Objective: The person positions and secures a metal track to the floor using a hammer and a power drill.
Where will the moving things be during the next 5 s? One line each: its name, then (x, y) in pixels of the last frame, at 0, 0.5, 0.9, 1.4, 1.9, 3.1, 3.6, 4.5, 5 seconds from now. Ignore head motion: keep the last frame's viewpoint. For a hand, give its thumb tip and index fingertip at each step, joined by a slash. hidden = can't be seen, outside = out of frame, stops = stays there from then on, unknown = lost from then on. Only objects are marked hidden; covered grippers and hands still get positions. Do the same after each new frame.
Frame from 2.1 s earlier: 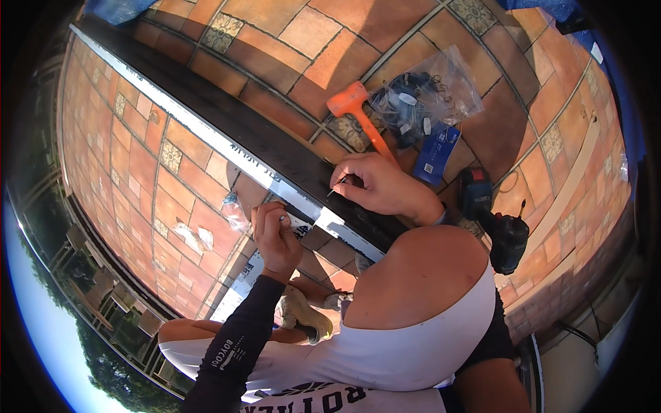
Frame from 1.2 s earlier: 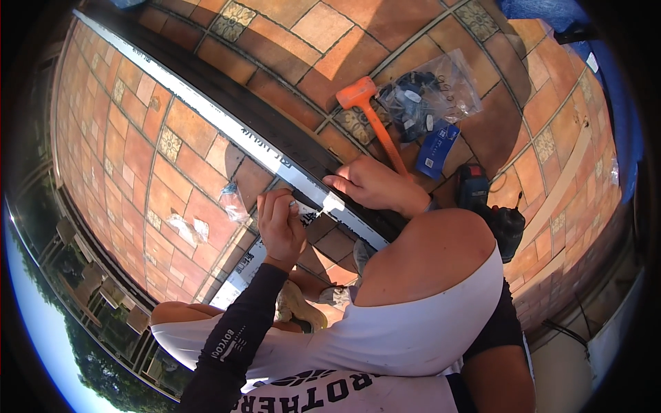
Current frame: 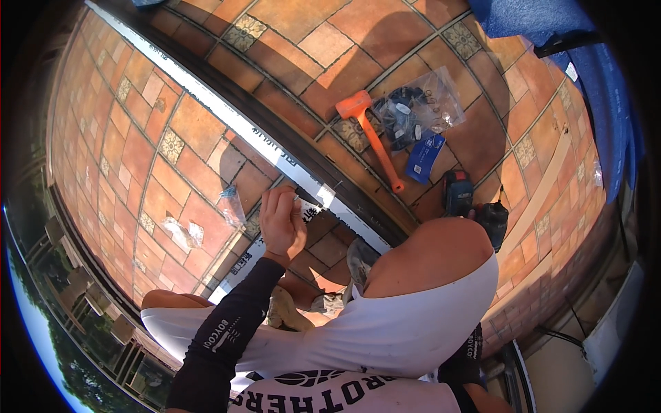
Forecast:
cordless power drill: (477, 211) (449, 151) (398, 158) (397, 156) (395, 155) (391, 161) (388, 163) (388, 169) (388, 171)
small silver screw: hidden hidden (286, 140) (271, 92) (266, 91) stops
left hand: (296, 197)/(295, 197) (296, 198)/(295, 197) (288, 139)/(286, 143) (273, 98)/(269, 107) (271, 98)/(267, 108) stops
right hand: (478, 195)/(479, 192) (444, 161)/(441, 153) (390, 169)/(388, 176) (393, 176)/(392, 183) (392, 175)/(394, 180) (386, 183)/(393, 183) (384, 186)/(388, 182) (380, 191)/(383, 191) (380, 191)/(381, 191)

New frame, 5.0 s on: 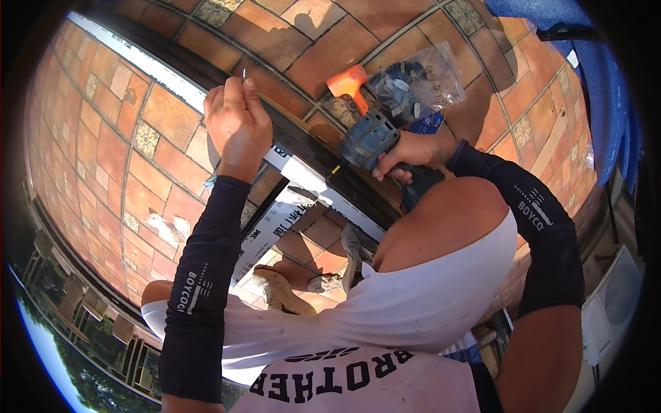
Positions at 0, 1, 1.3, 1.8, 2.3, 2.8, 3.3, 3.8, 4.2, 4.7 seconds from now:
cordless power drill: (386, 153) (387, 151) (441, 105) (442, 100) (451, 100) stops
small silver screw: (244, 74) (250, 73) (247, 73) (246, 81) (322, 121) (325, 145) hidden hidden hidden hidden
left hand: (250, 80)/(248, 95) (251, 80)/(251, 92) (245, 80)/(250, 84) (252, 81)/(254, 73) (327, 127)/(326, 117) (275, 182)/(236, 141) (271, 235)/(256, 209) (276, 232)/(261, 203) stops
right hand: (379, 176)/(379, 176) (380, 174)/(375, 172) (425, 120)/(425, 106) (422, 90)/(432, 70) (334, 104)/(323, 115) (332, 138)/(337, 137) (327, 148)/(331, 144) (329, 138)/(336, 138) (330, 135)/(344, 141) (334, 134)/(343, 142)

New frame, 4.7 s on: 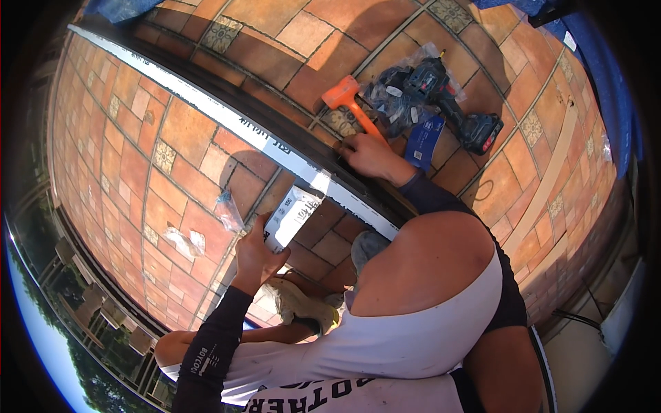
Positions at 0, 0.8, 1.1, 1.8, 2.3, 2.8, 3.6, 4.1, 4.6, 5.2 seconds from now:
cordless power drill: (447, 100) (447, 100) (447, 100) (447, 100) (447, 100) (447, 100) (456, 123) (409, 139) stops
orange mallet: (354, 108) (359, 111) (382, 106) (388, 126) (407, 102) (340, 104) stops
left hand: (286, 245)/(268, 215) (299, 227)/(282, 204) (295, 229)/(277, 209) (297, 229)/(278, 203) (295, 230)/(277, 204) (299, 225)/(282, 200) (306, 220)/(288, 194) (303, 228)/(283, 196) (301, 228)/(282, 200) (300, 226)/(282, 202)
right hand: (338, 148)/(349, 156) (377, 143)/(385, 127) (395, 141)/(394, 136) (395, 152)/(389, 136) (398, 150)/(392, 131) (380, 112)/(374, 98) (453, 129)/(445, 120) (394, 141)/(393, 151) (393, 140)/(393, 150) (385, 145)/(397, 147)

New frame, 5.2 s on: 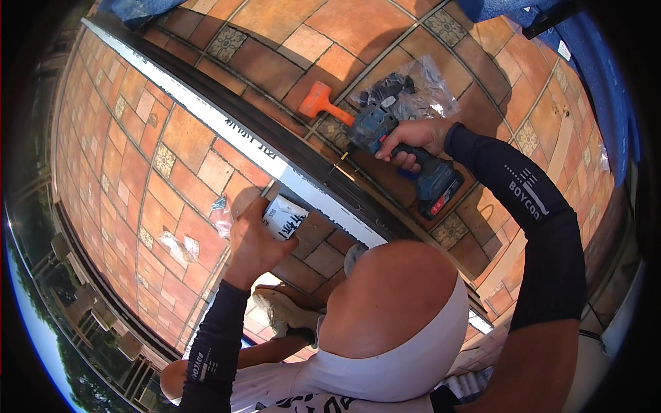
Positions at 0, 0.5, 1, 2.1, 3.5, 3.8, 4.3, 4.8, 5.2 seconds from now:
cordless power drill: (399, 149) (392, 150) (389, 154) (386, 160) (400, 146) (388, 162) stops
right hand: (379, 156)/(390, 157) (375, 160)/(387, 161) (372, 165)/(382, 166) (370, 171)/(382, 170) (384, 157)/(387, 165) (381, 178)/(383, 184) (378, 180)/(385, 183) (377, 181)/(386, 177) (378, 184)/(391, 179)

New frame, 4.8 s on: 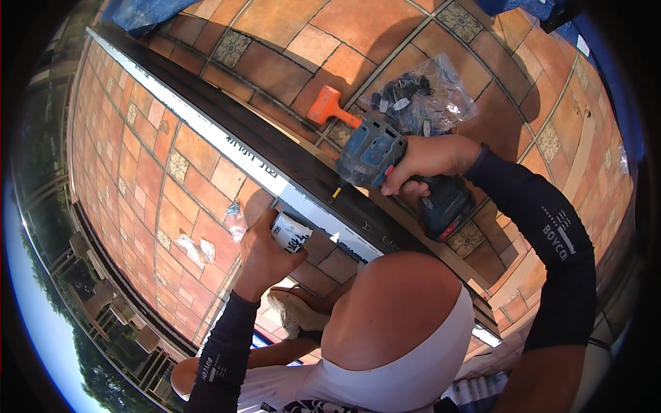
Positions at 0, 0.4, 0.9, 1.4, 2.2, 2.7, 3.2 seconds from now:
cordless power drill: (395, 171) (397, 171) (462, 158) (494, 154) (484, 82) (502, 112) (414, 111)
left hand: (302, 246)/(284, 221) (305, 245)/(288, 215) (313, 238)/(295, 217) (325, 235)/(297, 207) (284, 209)/(272, 204) (251, 231)/(245, 216) (214, 241)/(218, 224)
right hand: (388, 195)/(398, 191) (390, 197)/(403, 192) (451, 172)/(444, 163) (482, 158)/(497, 146) (466, 88)/(480, 84) (480, 111)/(499, 102) (397, 130)/(412, 101)

